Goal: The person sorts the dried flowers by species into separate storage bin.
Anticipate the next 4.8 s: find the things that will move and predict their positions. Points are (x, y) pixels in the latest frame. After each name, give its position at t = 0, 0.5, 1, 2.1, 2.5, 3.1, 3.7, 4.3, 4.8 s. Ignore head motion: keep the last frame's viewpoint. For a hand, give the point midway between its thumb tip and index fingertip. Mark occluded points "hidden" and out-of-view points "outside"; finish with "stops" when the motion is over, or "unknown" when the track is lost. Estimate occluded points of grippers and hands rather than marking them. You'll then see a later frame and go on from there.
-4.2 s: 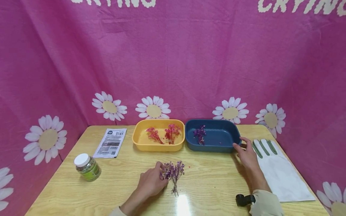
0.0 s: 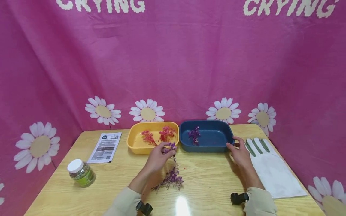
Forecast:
purple dried flower sprig: (170, 149) (179, 141) (187, 133) (196, 138) stops
left hand: (176, 145) (182, 137) (189, 131) (189, 131) (183, 140) (175, 150) (171, 162) (168, 176) (167, 180)

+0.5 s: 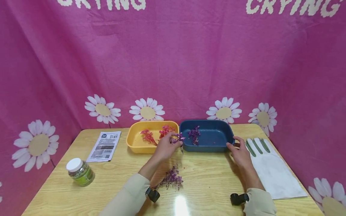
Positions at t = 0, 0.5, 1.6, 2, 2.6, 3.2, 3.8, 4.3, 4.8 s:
purple dried flower sprig: (179, 140) (188, 133) (196, 138) stops
purple dried flower sprig: (172, 179) (172, 179) (172, 179) (172, 179) (172, 179) (172, 179) (172, 179) (172, 177) (172, 171)
left hand: (183, 137) (189, 131) (190, 130) (183, 139) (175, 150) (170, 162) (168, 176) (167, 180) (169, 175)

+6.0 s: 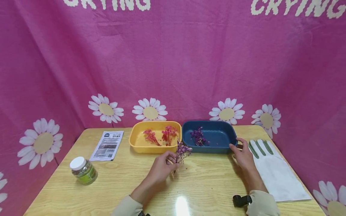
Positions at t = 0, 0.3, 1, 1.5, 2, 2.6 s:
purple dried flower sprig: (182, 153) (186, 148) (190, 136) (196, 130) (199, 128) (208, 138)
left hand: (180, 159) (185, 153) (191, 144) (195, 135) (198, 131) (199, 130)

